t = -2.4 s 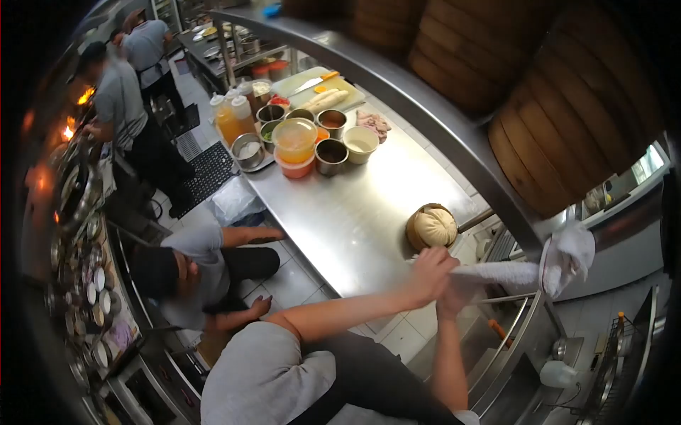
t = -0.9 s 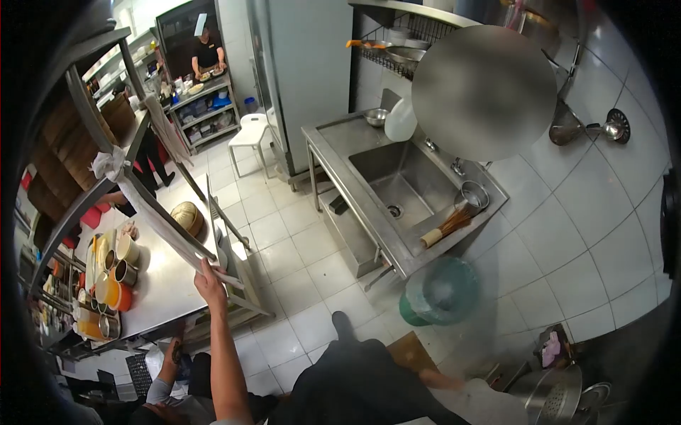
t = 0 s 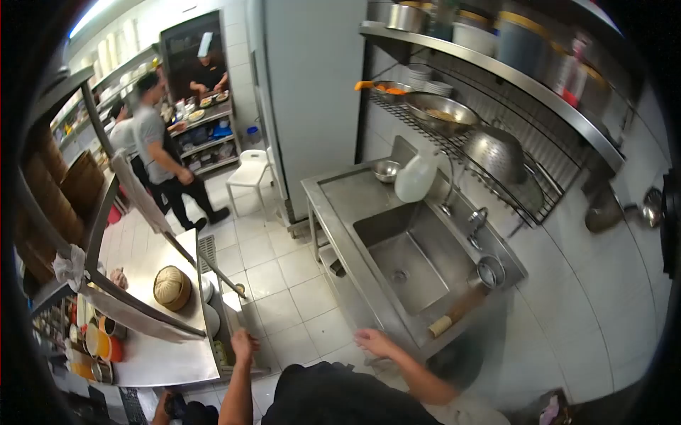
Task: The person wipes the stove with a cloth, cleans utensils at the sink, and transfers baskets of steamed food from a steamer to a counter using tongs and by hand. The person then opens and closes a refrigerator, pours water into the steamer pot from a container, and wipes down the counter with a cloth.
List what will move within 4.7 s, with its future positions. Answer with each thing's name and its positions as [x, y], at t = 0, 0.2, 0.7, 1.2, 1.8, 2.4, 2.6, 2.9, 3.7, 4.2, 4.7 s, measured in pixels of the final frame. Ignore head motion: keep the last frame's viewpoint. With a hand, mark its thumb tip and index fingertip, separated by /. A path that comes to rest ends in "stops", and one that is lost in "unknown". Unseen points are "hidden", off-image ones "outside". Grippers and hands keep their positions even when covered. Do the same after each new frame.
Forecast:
glass refrigerator door: [263, 117] [263, 117] [263, 117] [263, 117] [263, 117] [271, 100] [272, 102] [274, 102] [235, 122] [223, 144] [231, 143]
left hand: [242, 329]/[251, 337] [296, 334]/[301, 341] [192, 143]/[215, 142] [193, 110]/[208, 101] [191, 110]/[204, 101] [216, 137]/[221, 137] [214, 141]/[219, 141] [211, 141]/[215, 142] [211, 108]/[208, 104] [198, 112]/[200, 114] [195, 110]/[195, 116]
right hand: [355, 339]/[354, 336] [341, 318]/[339, 315] [309, 271]/[310, 274] [307, 205]/[308, 207] [254, 67]/[258, 54] [257, 66]/[264, 57] [263, 65]/[268, 57] [266, 64]/[270, 59] [256, 73]/[261, 62] [273, 81]/[272, 69] [275, 80]/[277, 73]

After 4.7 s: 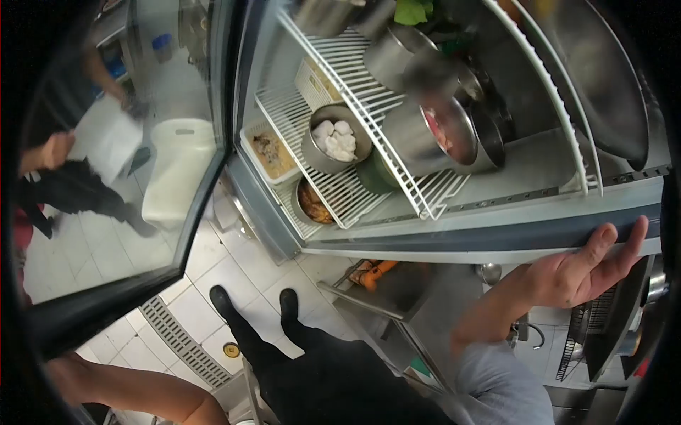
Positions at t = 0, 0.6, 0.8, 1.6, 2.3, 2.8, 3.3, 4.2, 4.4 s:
glass refrigerator door: [128, 159] [118, 172] [120, 166] [126, 228] [161, 213] hidden hidden hidden hidden
right hand: [614, 233]/[638, 224] [618, 237]/[633, 223] [616, 235]/[632, 224] [602, 248]/[625, 247] [608, 238]/[620, 225] unknown

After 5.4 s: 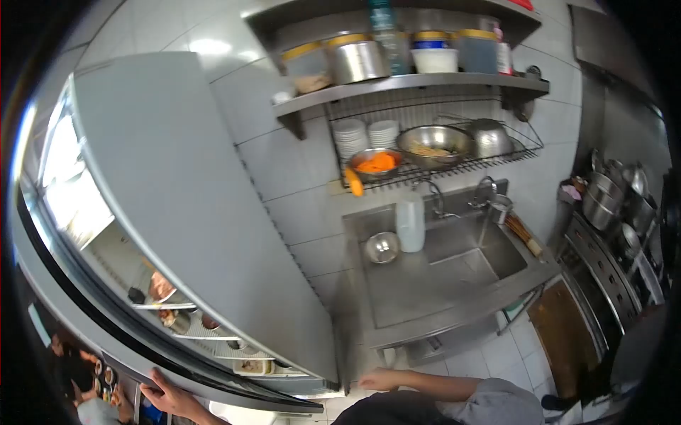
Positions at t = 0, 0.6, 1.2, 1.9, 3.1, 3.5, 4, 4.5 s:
glass refrigerator door: [122, 345] [237, 339] [284, 327] [342, 308] hidden hidden hidden hidden
translucent plastic water jug: [411, 223] [411, 223] [411, 223] [411, 223] [527, 225] [574, 181] [595, 173] [597, 176]
left hand: [149, 371]/[154, 377] [200, 311]/[182, 310] [452, 221]/[454, 231] [443, 201]/[435, 205] [529, 199]/[531, 211] [576, 159]/[575, 167] [598, 159]/[595, 163] [605, 171]/[600, 171]
right hand: [363, 388]/[359, 385] [468, 414]/[468, 412] [507, 389]/[507, 389] [554, 335]/[551, 336] [593, 335]/[591, 333] [605, 308]/[603, 308] [612, 315]/[610, 316] [605, 315]/[604, 316]

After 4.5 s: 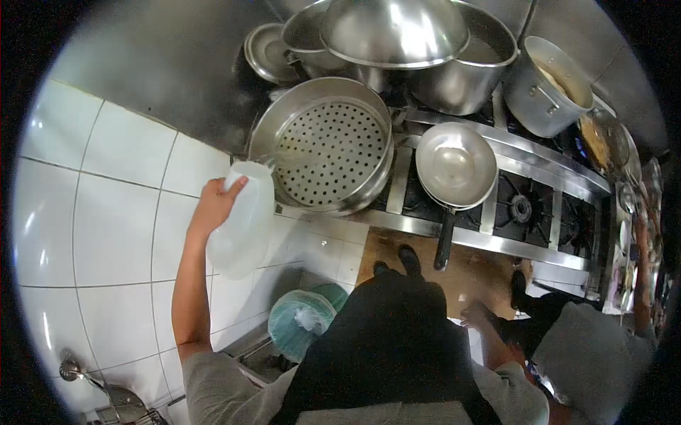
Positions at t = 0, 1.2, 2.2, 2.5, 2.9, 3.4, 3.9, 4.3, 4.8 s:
translucent plastic water jug: [243, 219] [241, 229] [241, 222] [244, 218] [244, 209] [243, 213] [238, 324] outside outside
left hand: [244, 180]/[237, 192] [258, 177]/[232, 190] [266, 171]/[238, 183] [270, 168]/[239, 178] [269, 156]/[240, 169] [253, 158]/[229, 177] [211, 335]/[223, 339] outside outside
right hand: [464, 310]/[461, 313] [468, 283]/[468, 284] [474, 283]/[468, 285] [474, 280]/[469, 284] [472, 282]/[470, 283] [472, 280]/[470, 283] [446, 256]/[446, 260] [351, 267]/[355, 268] [302, 302]/[307, 301]

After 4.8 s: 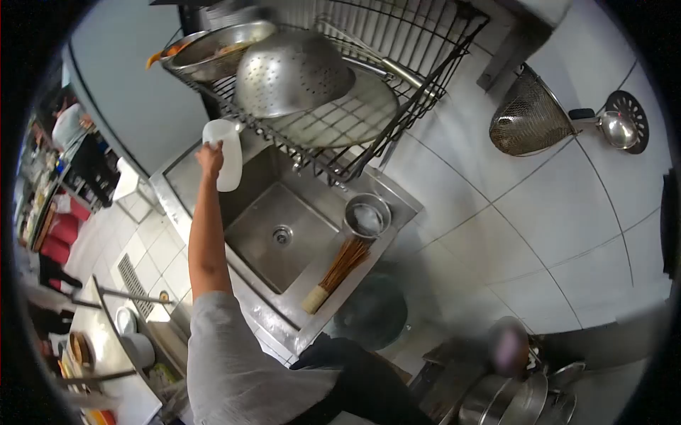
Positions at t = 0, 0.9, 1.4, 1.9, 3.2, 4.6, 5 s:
translucent plastic water jug: [223, 155] [252, 123] stops
domed steel steamer lid: outside outside outside outside [521, 412] stops
left hand: [221, 140]/[211, 146] [324, 220]/[323, 206] [369, 357]/[363, 352] [355, 370]/[349, 369] [354, 335]/[350, 335] outside outside
right hand: [421, 360]/[417, 361] outside/[465, 424] unknown

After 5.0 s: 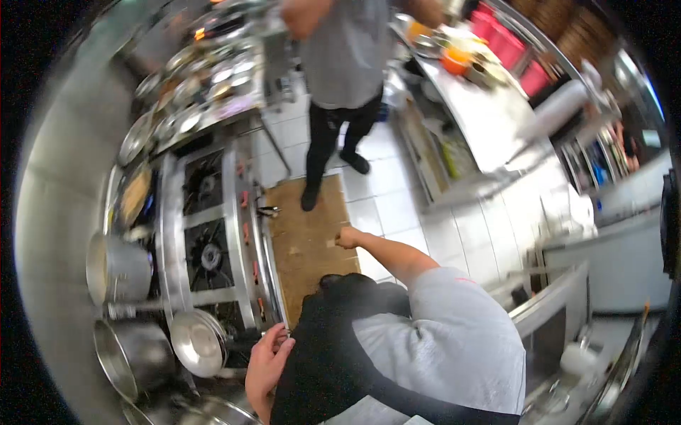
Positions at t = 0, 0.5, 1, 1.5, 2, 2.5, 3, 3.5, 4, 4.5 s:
pink-purple cleaning cloth: outside outside outside outside outside outside outside [399, 258] [496, 152] [475, 110]
left hand: [291, 341]/[284, 328] [345, 340]/[342, 322] [374, 301]/[364, 291] [390, 269]/[380, 271] [364, 281]/[362, 284] outside outside [406, 290]/[407, 273] [392, 264]/[384, 261] [361, 301]/[358, 304]
right hand: [336, 244]/[338, 243] [462, 278]/[462, 279] [565, 114]/[571, 113] [543, 102]/[544, 110] [452, 172]/[452, 170] [380, 248]/[381, 247] [366, 295]/[370, 291] [402, 241]/[388, 237] [485, 157]/[497, 149] [468, 116]/[471, 107]

